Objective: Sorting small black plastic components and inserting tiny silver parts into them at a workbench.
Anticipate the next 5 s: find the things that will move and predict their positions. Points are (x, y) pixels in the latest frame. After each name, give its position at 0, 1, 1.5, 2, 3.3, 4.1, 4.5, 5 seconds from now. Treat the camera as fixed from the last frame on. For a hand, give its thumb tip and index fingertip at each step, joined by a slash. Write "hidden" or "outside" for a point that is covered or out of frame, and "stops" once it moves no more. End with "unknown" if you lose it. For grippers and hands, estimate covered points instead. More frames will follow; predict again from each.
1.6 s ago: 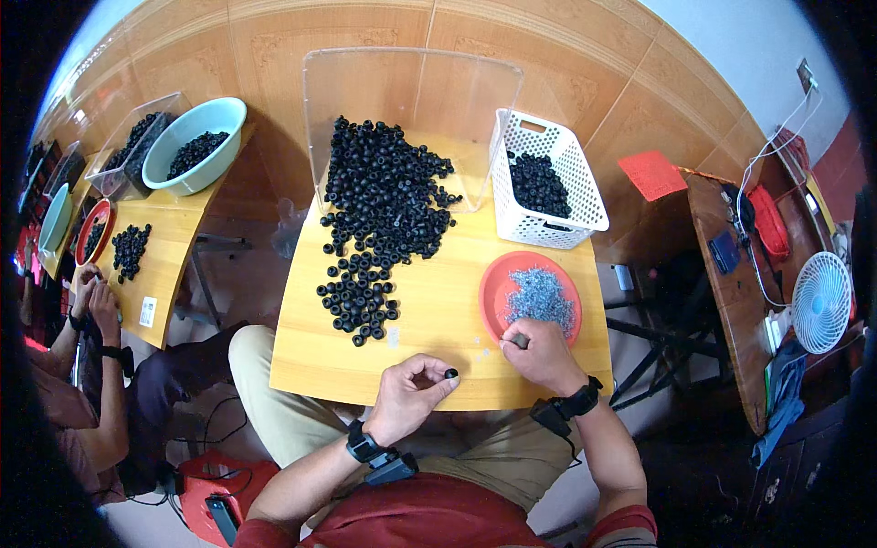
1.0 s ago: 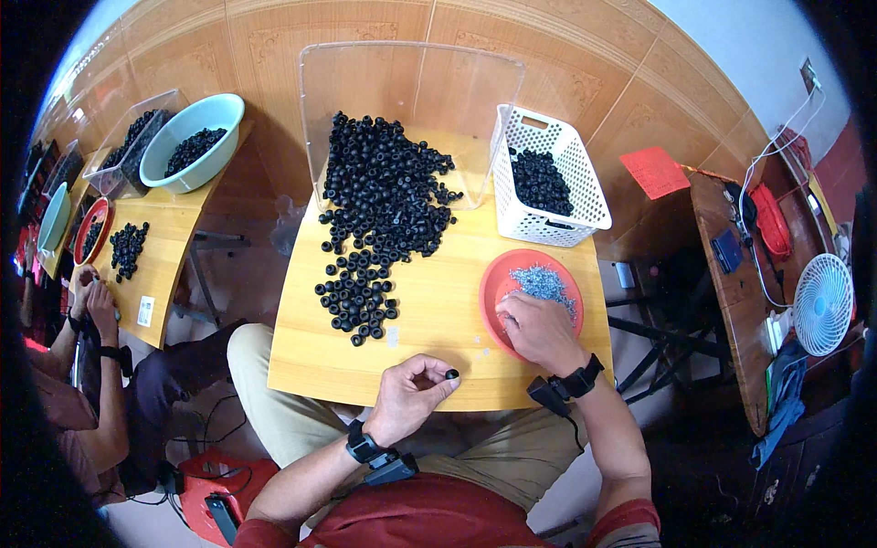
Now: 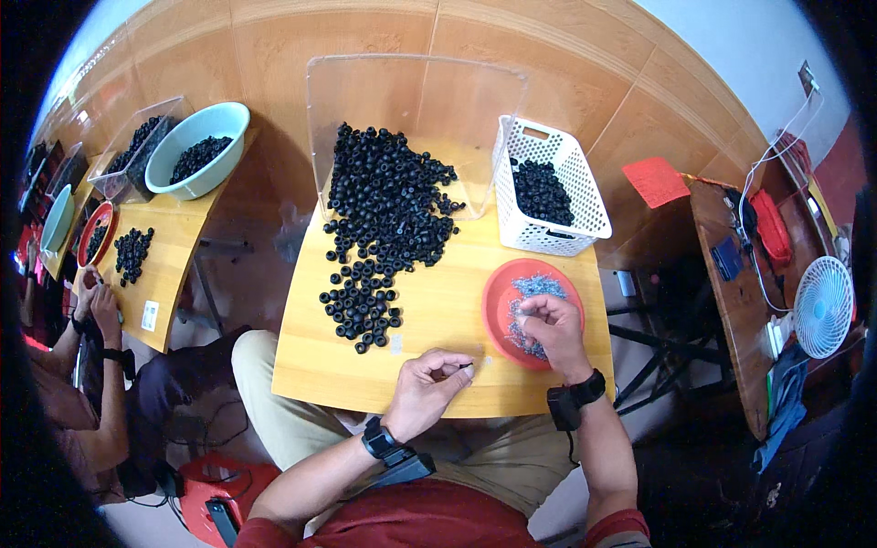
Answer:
black plastic ring: (466, 366) (509, 357) hidden hidden (469, 369) (410, 385) stops
tiny silver part: (519, 314) (513, 335) (506, 345) (499, 348) hidden hidden hidden hidden
left hand: (469, 372)/(471, 360) (503, 345)/(516, 345) (506, 350)/(510, 348) (496, 351)/(499, 356) (471, 376)/(468, 367) (413, 392)/(414, 379) stops
right hand: (521, 320)/(519, 313) (521, 340)/(515, 328) (512, 344)/(508, 343) (504, 352)/(500, 349) (478, 373)/(477, 363) (428, 297)/(427, 283) (419, 287)/(421, 270) (412, 294)/(410, 278)

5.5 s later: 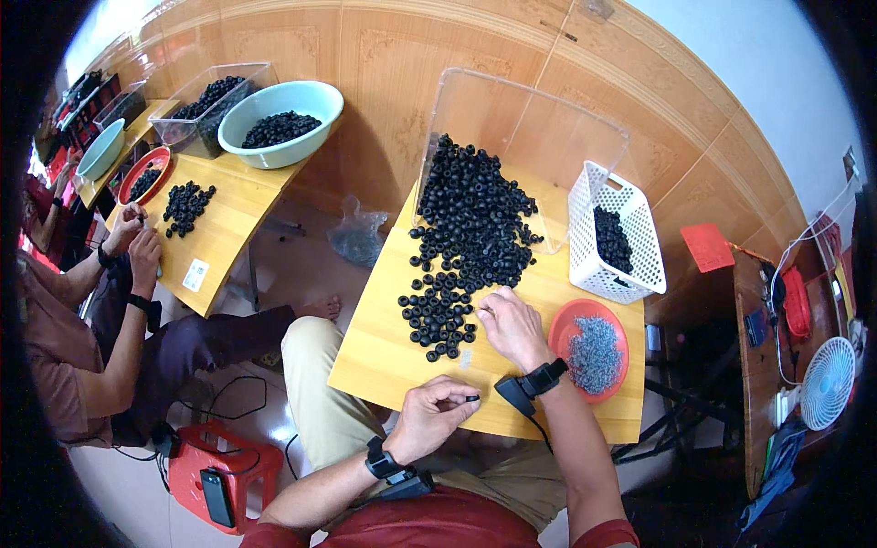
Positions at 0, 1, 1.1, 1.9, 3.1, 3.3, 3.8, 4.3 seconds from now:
black plastic ring: (471, 397) (471, 389) (471, 390) (476, 382) (484, 383) stops
small black plastic insert: (482, 310) (500, 347) (500, 348) (484, 372) hidden hidden hidden hidden
left hand: (476, 406)/(477, 396) (475, 397)/(475, 386) (475, 397)/(475, 386) (481, 390)/(479, 379) stops
right hand: (483, 312)/(484, 306) (498, 353)/(493, 342) (497, 354)/(493, 344) (490, 378)/(482, 370) (494, 383)/(489, 381) stops

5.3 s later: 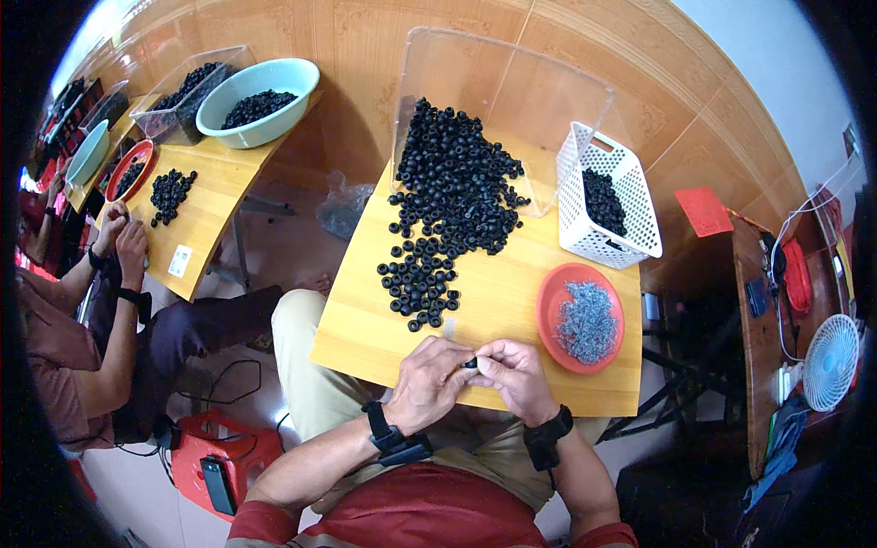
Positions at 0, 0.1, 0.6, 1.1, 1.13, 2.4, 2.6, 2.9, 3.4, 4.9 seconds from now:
black plastic ring: (454, 295) (454, 295) (454, 295) (454, 295) (454, 295) (454, 295) (454, 295) (454, 295) (454, 295) (465, 364)
right hand: (483, 359)/(475, 355) (483, 361)/(474, 356) (484, 360)/(479, 357) (480, 361)/(475, 354) (480, 361)/(475, 353) (524, 238)/(522, 215) (514, 240)/(515, 222) (498, 259)/(499, 247) (492, 273)/(491, 268) (561, 335)/(557, 321)

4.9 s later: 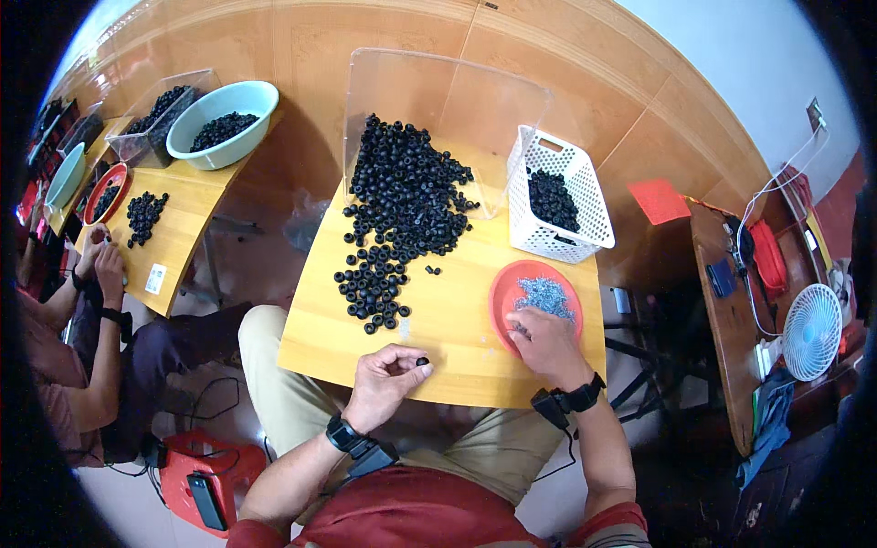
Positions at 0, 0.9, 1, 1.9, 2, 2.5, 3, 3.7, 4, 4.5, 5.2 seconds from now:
black plastic ring: (422, 362) (425, 366) (428, 366) (446, 363) (446, 364) (440, 365) (431, 362) (426, 357) stops
small black plastic insert: (437, 271) (437, 271) (437, 271) (437, 271) (437, 271) (437, 271) (440, 271) (447, 304) (447, 317) (447, 329) hidden
tiny silver part: hidden (517, 322) (518, 323) (456, 360) (454, 360) hidden hidden hidden hidden hidden hidden
left hand: (428, 369)/(426, 357) (432, 373)/(427, 361) (432, 374)/(428, 362) (451, 372)/(447, 359) (453, 372)/(448, 359) (446, 373)/(444, 357) (438, 368)/(438, 358) (433, 364)/(431, 355) (434, 363)/(431, 352) (436, 362)/(431, 352) (433, 360)/(424, 340)
right hand: (516, 330)/(512, 317) (519, 330)/(519, 323) (519, 331)/(519, 325) (460, 359)/(460, 350) (456, 361)/(458, 352) (445, 358)/(449, 354) (440, 280)/(443, 263) (446, 310)/(443, 302) (449, 323)/(442, 312) (451, 333)/(446, 324) (438, 357)/(434, 352)

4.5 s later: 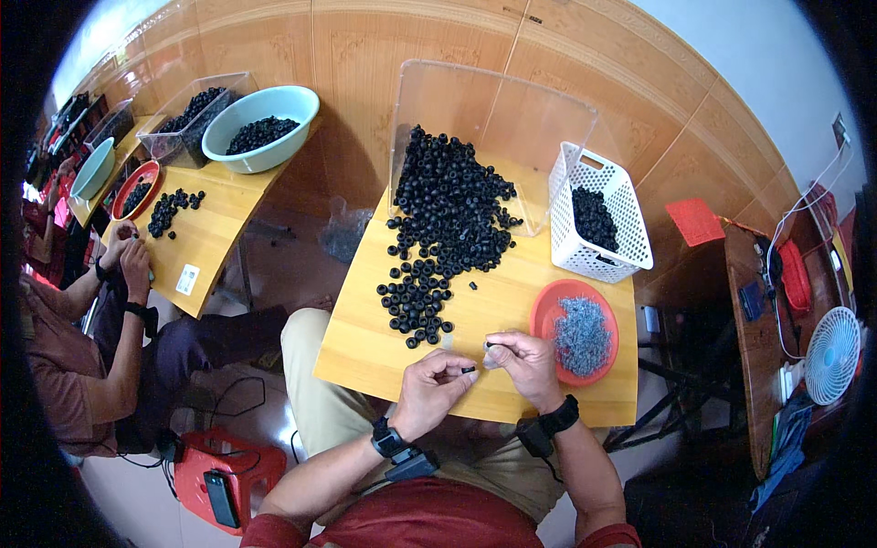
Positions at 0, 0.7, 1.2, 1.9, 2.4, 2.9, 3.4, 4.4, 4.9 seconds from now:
black plastic ring: (469, 370) (469, 370) (467, 371) (468, 376) (487, 354) hidden hidden hidden hidden
black plastic ring: (447, 326) (447, 326) (447, 326) (447, 326) (447, 326) (447, 326) (451, 330) (453, 344) (454, 370)
left hand: (475, 377)/(471, 367) (473, 375)/(464, 355) (472, 377)/(462, 355) (471, 383)/(470, 367) (480, 382)/(474, 361) (461, 385)/(457, 365) (456, 383)/(452, 368) (444, 369)/(441, 350) (451, 374)/(451, 363)
right hand: (491, 349)/(486, 340) (477, 372)/(474, 367) (477, 370)/(466, 370) (479, 372)/(472, 370) (493, 356)/(493, 350) (517, 301)/(520, 284) (453, 337)/(453, 323) (456, 353)/(453, 340) (457, 382)/(458, 366)

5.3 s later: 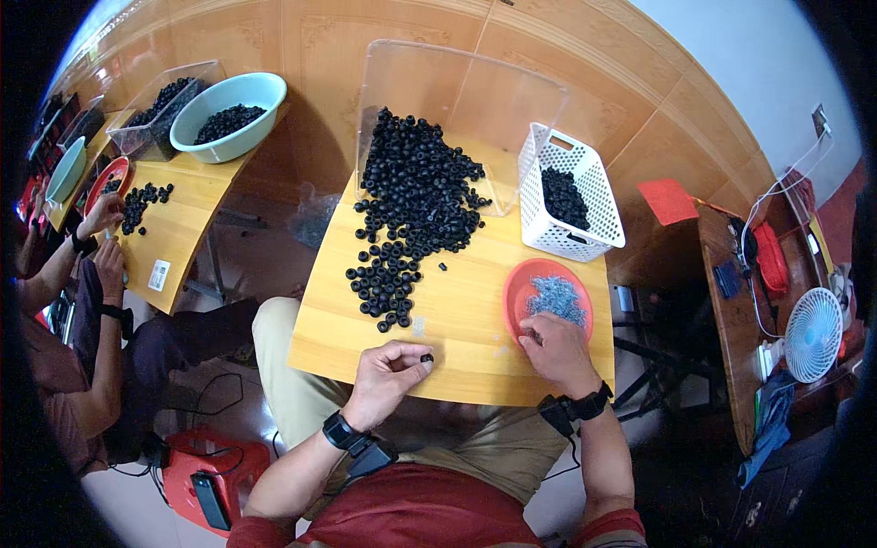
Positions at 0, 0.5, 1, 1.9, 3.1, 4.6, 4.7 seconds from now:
black plastic ring: (426, 358) (430, 361) (435, 359) (483, 354) hidden (519, 335) (508, 335)
left hand: (429, 366)/(429, 351) (432, 370)/(433, 355) (436, 368)/(436, 355) (483, 359)/(483, 353) (532, 333)/(528, 332) (515, 337)/(518, 332) (506, 340)/(509, 330)
right hand: (524, 338)/(525, 325) (533, 332)/(533, 332) (534, 338)/(532, 334) (533, 334)/(534, 330) (544, 332)/(534, 335) (539, 333)/(531, 331) (535, 335)/(528, 333)

